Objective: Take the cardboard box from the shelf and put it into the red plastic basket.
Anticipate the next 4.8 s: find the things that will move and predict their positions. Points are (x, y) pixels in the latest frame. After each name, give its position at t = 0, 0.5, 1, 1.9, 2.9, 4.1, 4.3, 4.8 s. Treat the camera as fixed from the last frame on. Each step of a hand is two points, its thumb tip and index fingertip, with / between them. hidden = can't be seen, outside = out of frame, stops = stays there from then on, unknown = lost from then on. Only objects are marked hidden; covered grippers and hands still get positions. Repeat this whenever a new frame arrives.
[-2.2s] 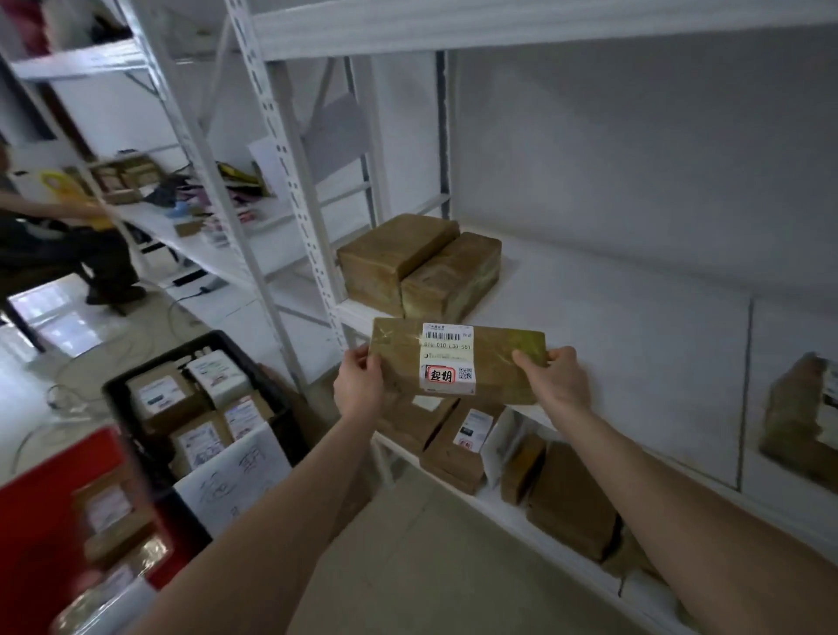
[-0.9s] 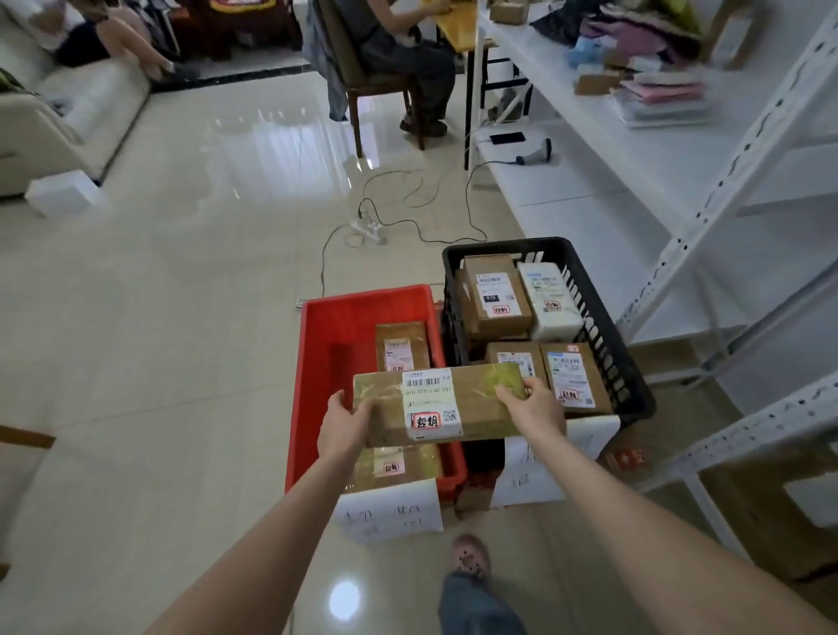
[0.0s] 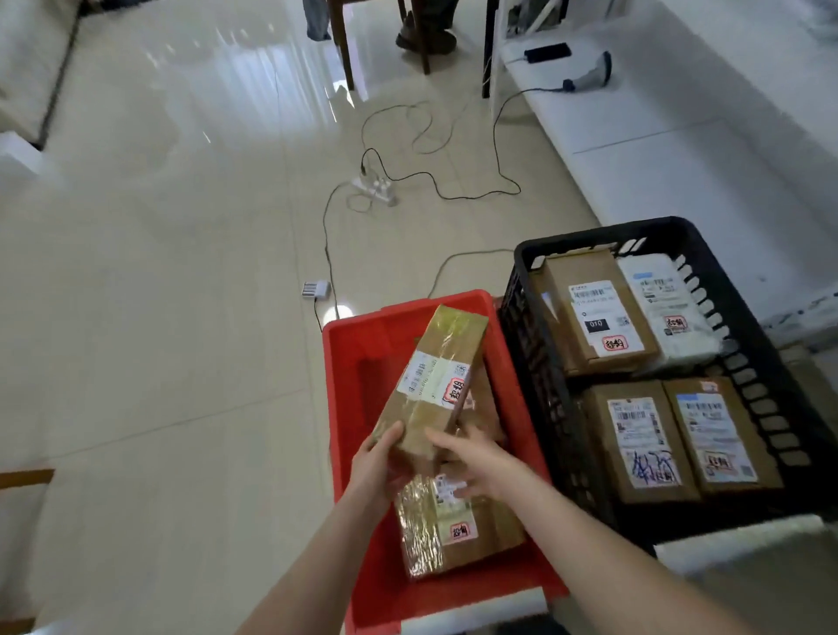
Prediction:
long cardboard box with yellow tape: (432, 384) (466, 386) (471, 386) hidden hidden hidden hidden hidden
left hand: (406, 428)/(401, 430) (460, 453)/(457, 432) (466, 449)/(460, 416) outside unknown
right hand: (419, 433)/(435, 430) (466, 440)/(482, 428) (483, 451)/(506, 424) outside unknown

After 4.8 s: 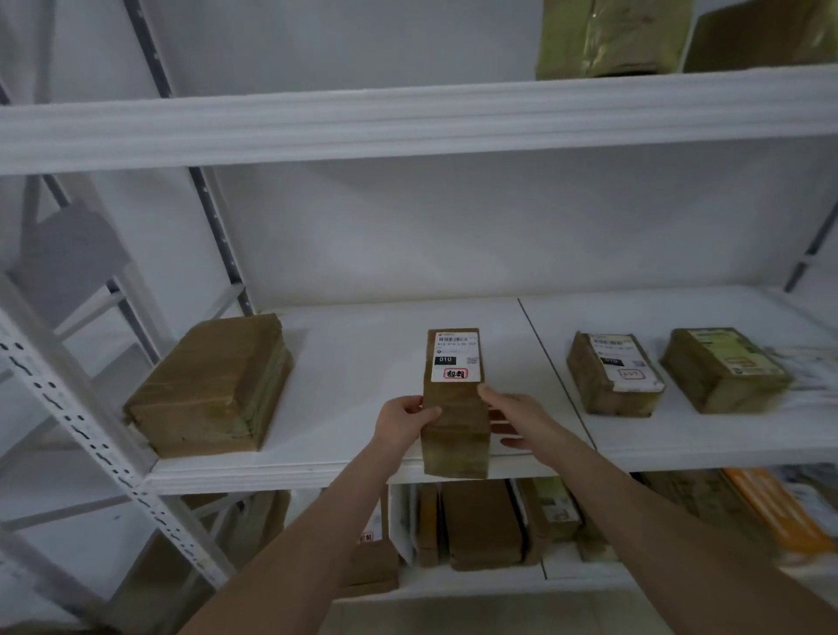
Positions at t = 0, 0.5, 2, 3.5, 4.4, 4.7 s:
narrow cardboard box with 010 label: (456, 399) (456, 399) (256, 587) outside outside outside
left hand: (440, 407)/(428, 401) (445, 421)/(430, 397) outside/(227, 597) outside outside outside
right hand: (476, 388)/(480, 404) (462, 428)/(470, 396) (283, 604)/(279, 537) outside outside outside

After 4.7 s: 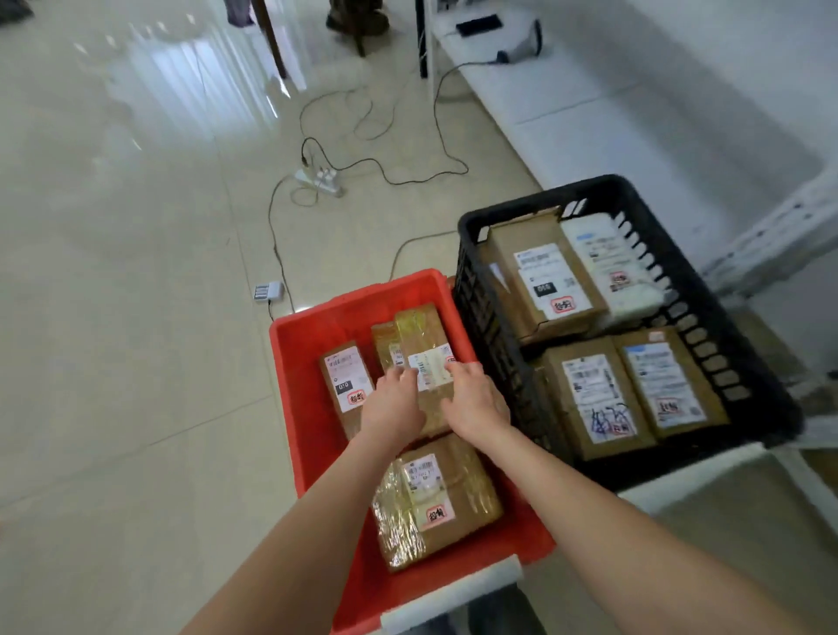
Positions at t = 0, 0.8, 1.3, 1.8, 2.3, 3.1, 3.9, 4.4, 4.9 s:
left hand: (414, 409)/(412, 367) outside unknown
right hand: (449, 395)/(446, 361) outside unknown

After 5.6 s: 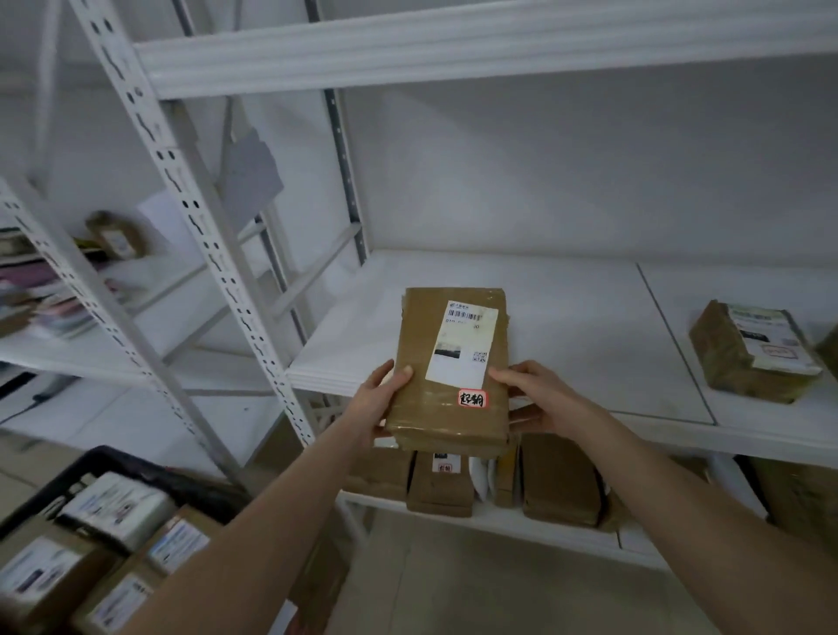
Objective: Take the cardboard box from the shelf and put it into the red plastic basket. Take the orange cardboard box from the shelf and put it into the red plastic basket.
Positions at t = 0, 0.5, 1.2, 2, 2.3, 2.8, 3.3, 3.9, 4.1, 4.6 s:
large wide cardboard box: (450, 369) (279, 505) (18, 625) outside outside outside outside hidden hidden hidden
left hand: (414, 370)/(401, 365) (267, 522)/(269, 497) outside outside outside outside outside (342, 557)/(357, 499) (485, 552)/(499, 495) (753, 486)/(792, 451)
right hand: (481, 375)/(498, 376) (343, 495)/(363, 475) (117, 587)/(142, 566) outside outside outside outside (402, 570)/(416, 518) (557, 576)/(574, 521) outside

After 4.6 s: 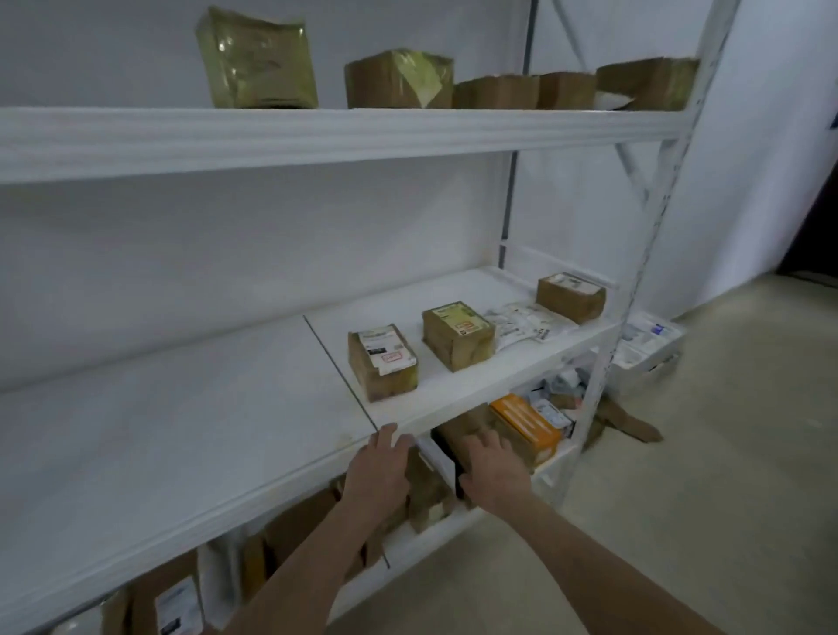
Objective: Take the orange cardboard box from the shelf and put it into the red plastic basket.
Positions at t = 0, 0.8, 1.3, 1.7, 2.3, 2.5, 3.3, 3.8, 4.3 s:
small cardboard box with white label: (382, 361) (367, 358) (278, 386) stops
small cardboard box with green label: (458, 334) (440, 332) (344, 358) stops
white plastic mailer: (508, 327) (508, 327) (508, 327) (494, 324) (411, 353) (390, 362) stops
white mailer with yellow-edged label: (540, 321) (540, 321) (540, 321) (538, 318) (467, 330) (466, 325) (439, 338) stops
brown box with orange-cornered white label: (571, 296) (571, 296) (571, 296) (571, 296) (571, 296) (571, 296) (489, 307) (500, 306) (500, 306)
left hand: (398, 472)/(411, 429) (401, 364)/(392, 341) (319, 335)/(302, 329) (497, 332)/(486, 303) (450, 350)/(439, 348) (485, 336)/(472, 319) (464, 354)/(463, 347) (476, 355)/(470, 340) (492, 420)/(480, 398)
right hand: (462, 472)/(465, 440) (439, 349)/(437, 318) (354, 365)/(350, 337) (503, 313)/(501, 300) (484, 343)/(470, 336) (522, 304)/(516, 281) (502, 318)/(486, 306) (503, 324)/(490, 301) (511, 388)/(496, 361)

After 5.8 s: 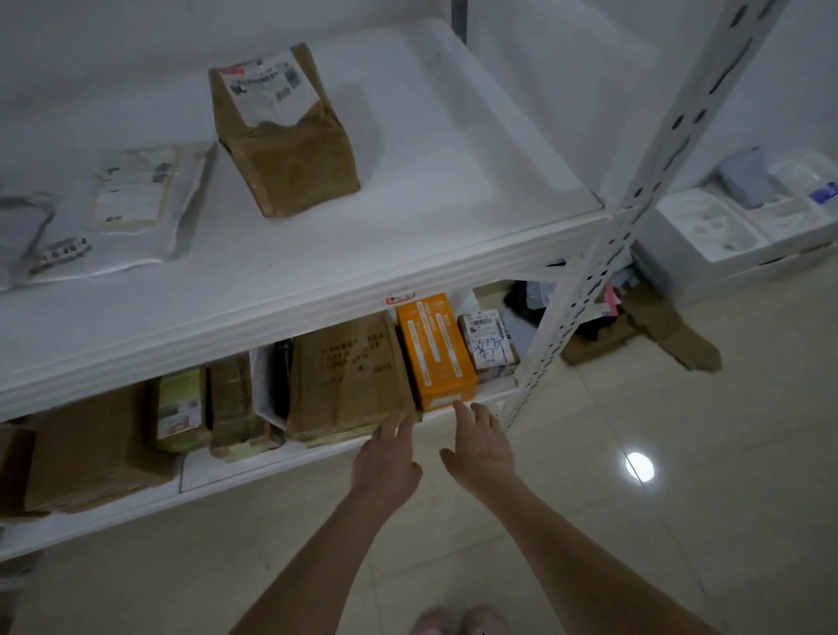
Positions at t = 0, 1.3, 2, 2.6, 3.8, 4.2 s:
orange cardboard box: (435, 350) (434, 342) (456, 431) (440, 469) outside outside
left hand: (412, 458)/(409, 407) (451, 383)/(432, 374) (451, 454)/(426, 441) (407, 495)/(383, 447) outside outside
right hand: (441, 444)/(458, 395) (454, 385)/(462, 373) (463, 440)/(490, 428) (483, 459)/(477, 477) outside/(65, 591) outside

